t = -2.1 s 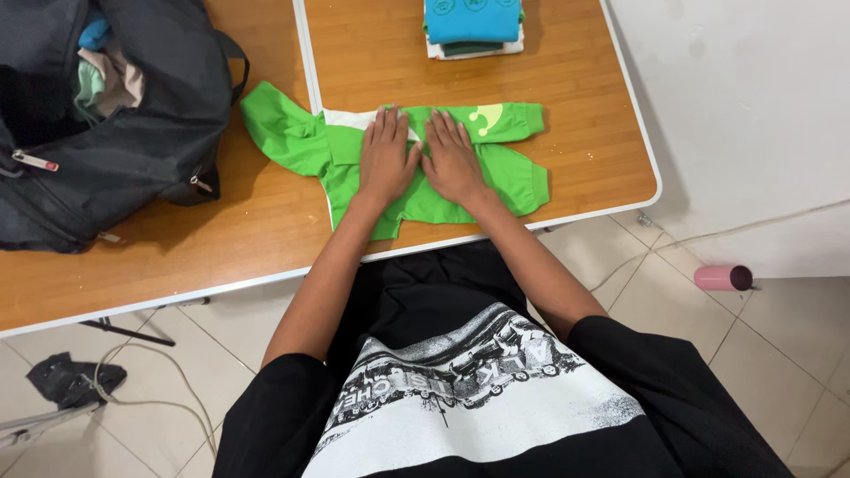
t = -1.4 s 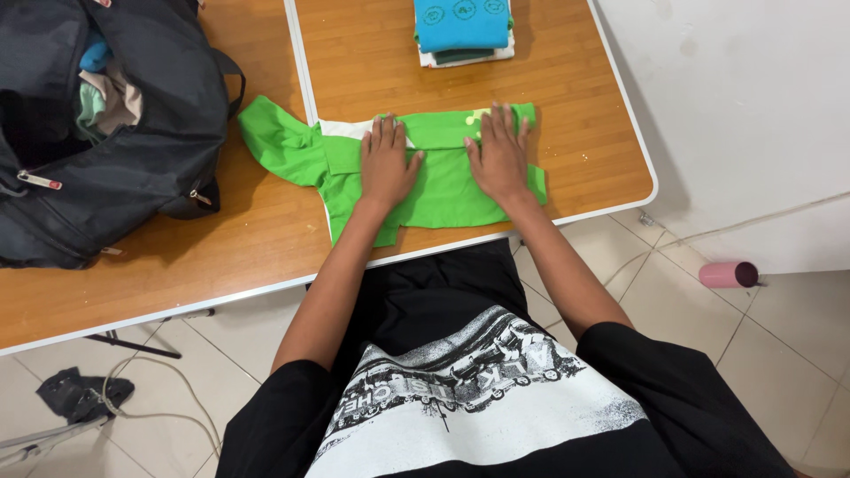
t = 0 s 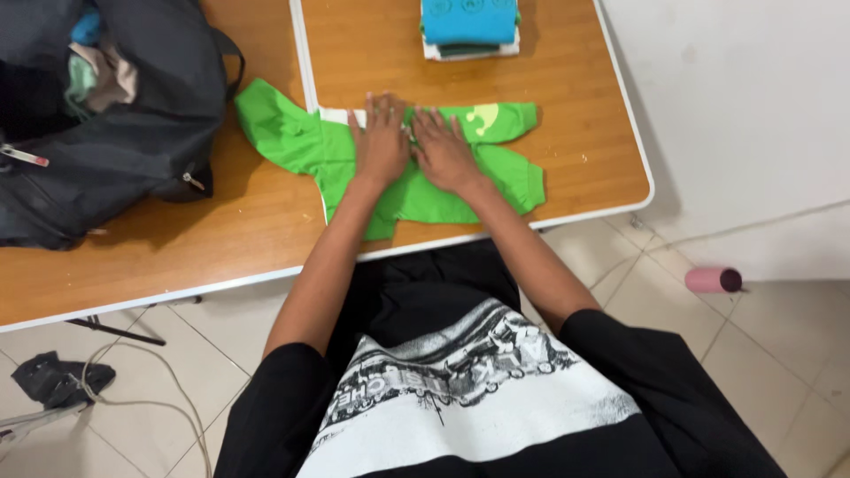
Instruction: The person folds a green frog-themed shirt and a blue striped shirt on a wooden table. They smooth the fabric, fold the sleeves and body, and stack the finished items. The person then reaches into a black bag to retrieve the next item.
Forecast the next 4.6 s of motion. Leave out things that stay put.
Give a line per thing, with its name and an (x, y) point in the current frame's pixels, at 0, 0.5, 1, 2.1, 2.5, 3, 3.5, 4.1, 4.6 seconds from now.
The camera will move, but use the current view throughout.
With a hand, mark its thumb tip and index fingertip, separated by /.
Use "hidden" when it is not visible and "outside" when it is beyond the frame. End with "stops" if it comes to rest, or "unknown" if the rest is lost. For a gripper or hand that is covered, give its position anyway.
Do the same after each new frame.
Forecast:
left hand: (406, 132)/(399, 103) (403, 135)/(395, 104) (398, 132)/(390, 101) (321, 121)/(298, 92) (379, 162)/(368, 125) (327, 194)/(312, 159) (339, 251)/(334, 234) (323, 209)/(324, 200) (331, 145)/(330, 136)
right hand: (416, 153)/(415, 118) (475, 134)/(493, 104) (404, 143)/(409, 117) (461, 141)/(474, 113) (458, 141)/(471, 113) (472, 152)/(472, 127) (497, 221)/(498, 200) (511, 193)/(508, 185) (511, 154)/(510, 148)

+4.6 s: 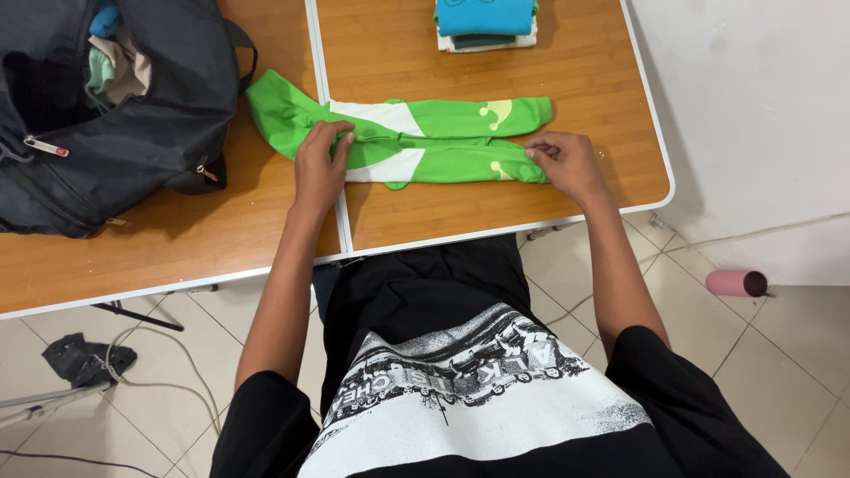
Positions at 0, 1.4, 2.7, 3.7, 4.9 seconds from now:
left hand: (350, 136)/(349, 127) (431, 170)/(420, 132) (341, 145)/(339, 106) (430, 157)/(423, 127) (310, 158)/(326, 136)
right hand: (530, 152)/(529, 146) (476, 173)/(489, 145) (439, 161)/(438, 130) (440, 166)/(438, 133) (377, 150)/(367, 146)

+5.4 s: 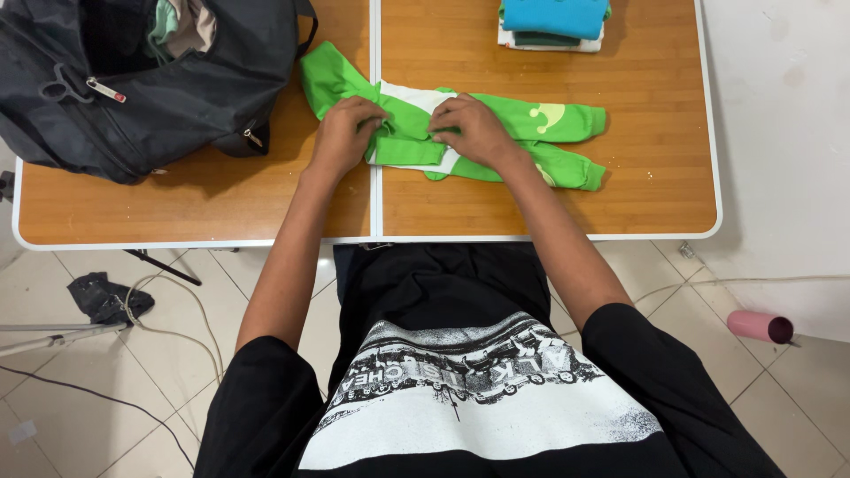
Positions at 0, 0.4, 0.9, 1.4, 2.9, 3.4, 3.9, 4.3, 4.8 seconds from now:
left hand: (377, 122)/(383, 115) (380, 88)/(378, 88) (397, 104)/(400, 85) (396, 104)/(400, 96) (410, 124)/(413, 116) (456, 120)/(459, 91) (459, 120)/(455, 84) (464, 122)/(464, 85) (410, 124)/(414, 96)
right hand: (438, 141)/(432, 130) (442, 89)/(441, 79) (431, 113)/(419, 94) (488, 133)/(491, 124) (566, 133)/(561, 128) (484, 137)/(482, 106) (530, 128)/(551, 98) (511, 137)/(521, 110) (512, 148)/(517, 120)

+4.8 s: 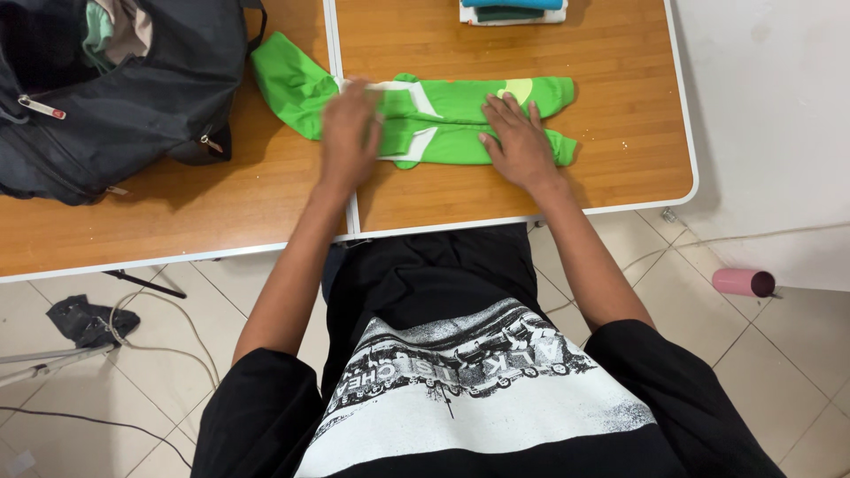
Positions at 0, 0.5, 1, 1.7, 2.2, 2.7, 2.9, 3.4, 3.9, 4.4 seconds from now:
green frog-themed hooded baby romper: (428, 122) (445, 122) (439, 125) (428, 129) stops
left hand: (376, 120)/(377, 90) (306, 79)/(276, 59) (292, 91)/(278, 82) (290, 100)/(280, 78) (306, 117)/(282, 120) (308, 122)/(303, 132) (280, 108)/(264, 84) (277, 83)/(280, 96) (286, 96)/(265, 79) (268, 89)/(263, 76)
right hand: (483, 136)/(486, 107) (515, 131)/(511, 104) (458, 139)/(446, 113) (355, 150)/(349, 134) (354, 110)/(354, 106) (341, 74)/(347, 75) (343, 86)/(344, 83) (350, 92)/(352, 83) (349, 95)/(350, 84) (345, 99)/(343, 78)

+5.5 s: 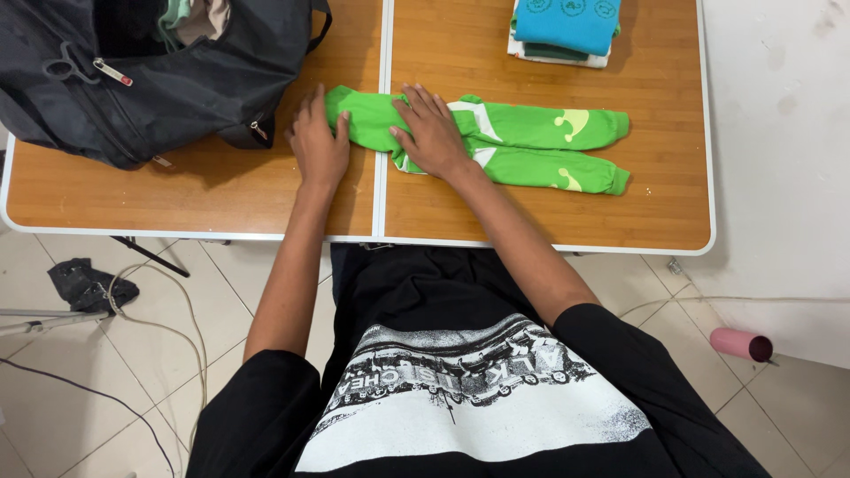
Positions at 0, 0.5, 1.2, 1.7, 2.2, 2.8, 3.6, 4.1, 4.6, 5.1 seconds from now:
green frog-themed hooded baby romper: (467, 141) (477, 144) (497, 146) (505, 140) (505, 140) (518, 141) (525, 143) (525, 143) (517, 136) (481, 133)
left hand: (345, 114)/(320, 85) (367, 98)/(361, 87) (484, 166)/(494, 133) (439, 133)/(434, 95) (446, 136)/(444, 99) (556, 173)/(563, 143) (606, 168)/(610, 160) (604, 175)/(608, 162) (572, 139)/(571, 124) (470, 136)/(468, 122)
right hand: (394, 128)/(397, 99) (436, 118)/(434, 92) (501, 128)/(496, 114) (449, 148)/(448, 117) (559, 148)/(561, 127) (617, 141)/(643, 119) (619, 124)/(637, 117) (625, 125)/(636, 110) (612, 100)/(623, 86) (474, 82)/(488, 58)

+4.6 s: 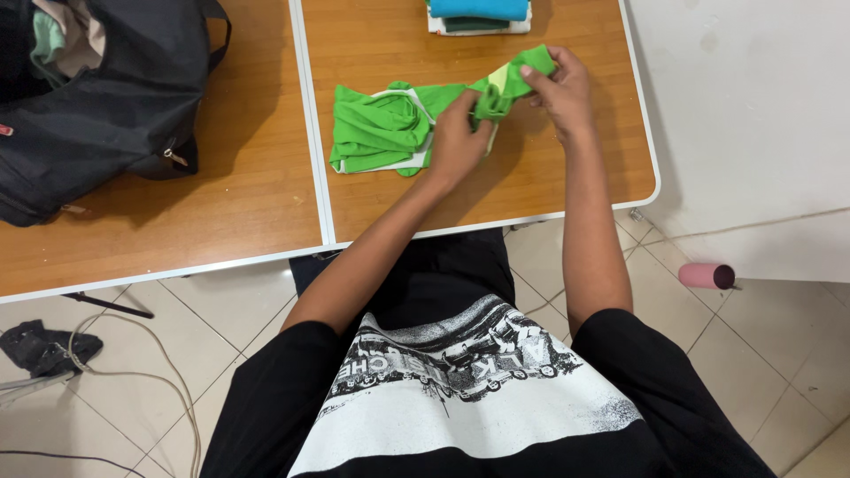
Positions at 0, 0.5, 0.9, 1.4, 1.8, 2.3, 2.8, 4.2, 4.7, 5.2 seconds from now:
green frog-themed hooded baby romper: (438, 122) (397, 126) (380, 127) (379, 123) (379, 123) (379, 123) (379, 123) (379, 123) (385, 129) (388, 138)
left hand: (488, 117)/(486, 102) (383, 132)/(379, 118) (347, 140)/(328, 128) (386, 108)/(385, 74) (388, 117)/(372, 86) (388, 118)/(373, 87) (391, 114)/(374, 84) (377, 145)/(362, 106) (353, 96)/(342, 67) (356, 121)/(351, 109)
right hand: (524, 71)/(534, 53) (375, 76)/(385, 49) (347, 79)/(346, 61) (390, 126)/(382, 90) (427, 112)/(428, 79) (416, 122)/(415, 92) (411, 142)/(415, 108) (415, 134)/(415, 102) (416, 105)/(421, 82) (422, 112)/(422, 100)

